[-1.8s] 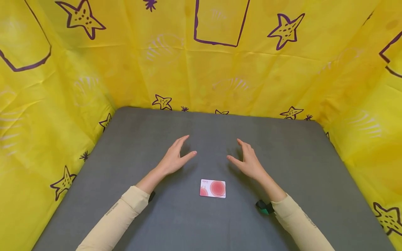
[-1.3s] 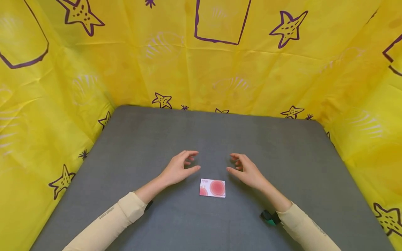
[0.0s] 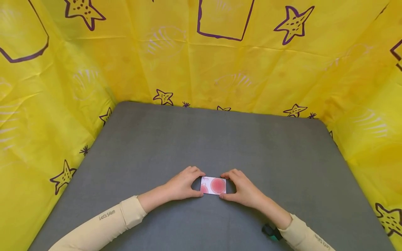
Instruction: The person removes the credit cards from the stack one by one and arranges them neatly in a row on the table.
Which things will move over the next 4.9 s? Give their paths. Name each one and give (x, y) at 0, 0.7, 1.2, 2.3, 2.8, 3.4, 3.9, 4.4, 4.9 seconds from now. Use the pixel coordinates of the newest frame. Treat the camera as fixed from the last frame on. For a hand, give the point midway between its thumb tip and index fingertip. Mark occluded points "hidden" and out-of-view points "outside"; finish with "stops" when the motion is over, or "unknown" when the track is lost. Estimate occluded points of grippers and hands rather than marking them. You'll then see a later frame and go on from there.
white card with red circles: (214, 185) (213, 186) (213, 186) (214, 184) (210, 177) (201, 166) (192, 157) (184, 150) (176, 142)
left hand: (202, 186) (201, 187) (202, 187) (201, 185) (198, 179) (189, 168) (180, 159) (172, 151) (165, 143)
right hand: (219, 188) (219, 190) (220, 190) (220, 188) (216, 182) (207, 169) (197, 160) (189, 151) (180, 144)

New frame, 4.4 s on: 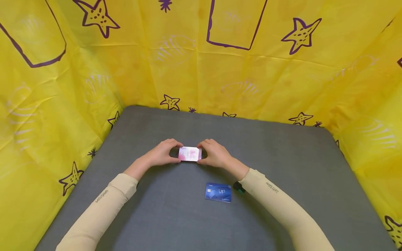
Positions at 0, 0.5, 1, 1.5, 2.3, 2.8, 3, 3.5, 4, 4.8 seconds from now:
white card with red circles: (190, 154) (182, 146) (176, 141) (170, 138) stops
left hand: (179, 155) (171, 147) (165, 142) (160, 139) (160, 137) (159, 137) (160, 137) (160, 136) (172, 140) (193, 157)
right hand: (195, 156) (186, 149) (180, 143) (174, 140) (174, 139) (174, 139) (174, 139) (177, 141) (188, 143) (205, 158)

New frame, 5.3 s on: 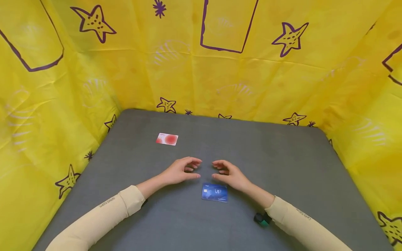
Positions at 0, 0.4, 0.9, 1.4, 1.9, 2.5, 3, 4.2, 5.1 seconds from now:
blue VIP card: (215, 192) (215, 192) (215, 192) (215, 192) (215, 192) (215, 193) (215, 192) (215, 191) (213, 182)
left hand: (199, 170) (203, 180) (203, 186) (203, 191) (204, 193) (204, 194) (204, 194) (204, 192) (201, 184)
right hand: (211, 170) (217, 178) (220, 184) (220, 190) (218, 194) (218, 196) (218, 196) (219, 195) (217, 186)

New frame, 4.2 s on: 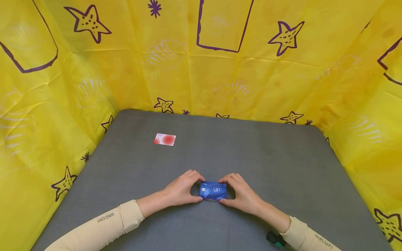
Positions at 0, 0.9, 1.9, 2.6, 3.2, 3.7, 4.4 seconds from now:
blue VIP card: (213, 190) (210, 182) (202, 170) (196, 162) (193, 156) (190, 151) (187, 145)
left hand: (202, 192) (199, 184) (190, 171) (184, 163) (182, 156) (179, 151) (177, 145)
right hand: (217, 195) (215, 186) (206, 174) (199, 165) (196, 158) (193, 153) (190, 147)

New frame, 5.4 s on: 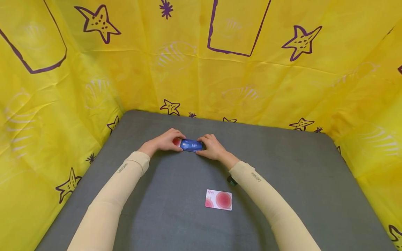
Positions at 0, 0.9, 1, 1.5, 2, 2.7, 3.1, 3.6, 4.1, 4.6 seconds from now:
left hand: (181, 145) (181, 145) (181, 145) (181, 146) (181, 145) (181, 145) (184, 146) (191, 151) (197, 159) (204, 172)
right hand: (194, 147) (194, 148) (194, 148) (194, 147) (194, 148) (197, 147) (202, 150) (208, 154) (214, 162) (220, 174)

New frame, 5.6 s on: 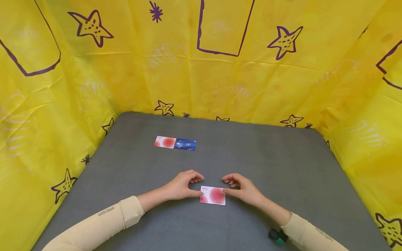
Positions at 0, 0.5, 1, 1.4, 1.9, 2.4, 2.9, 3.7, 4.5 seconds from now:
left hand: (201, 189) (201, 193) (201, 195) (202, 196) (202, 197) (202, 197) (203, 197) (202, 195) (202, 190)
right hand: (221, 187) (222, 192) (220, 197) (220, 199) (220, 199) (219, 200) (220, 200) (220, 198) (220, 194)

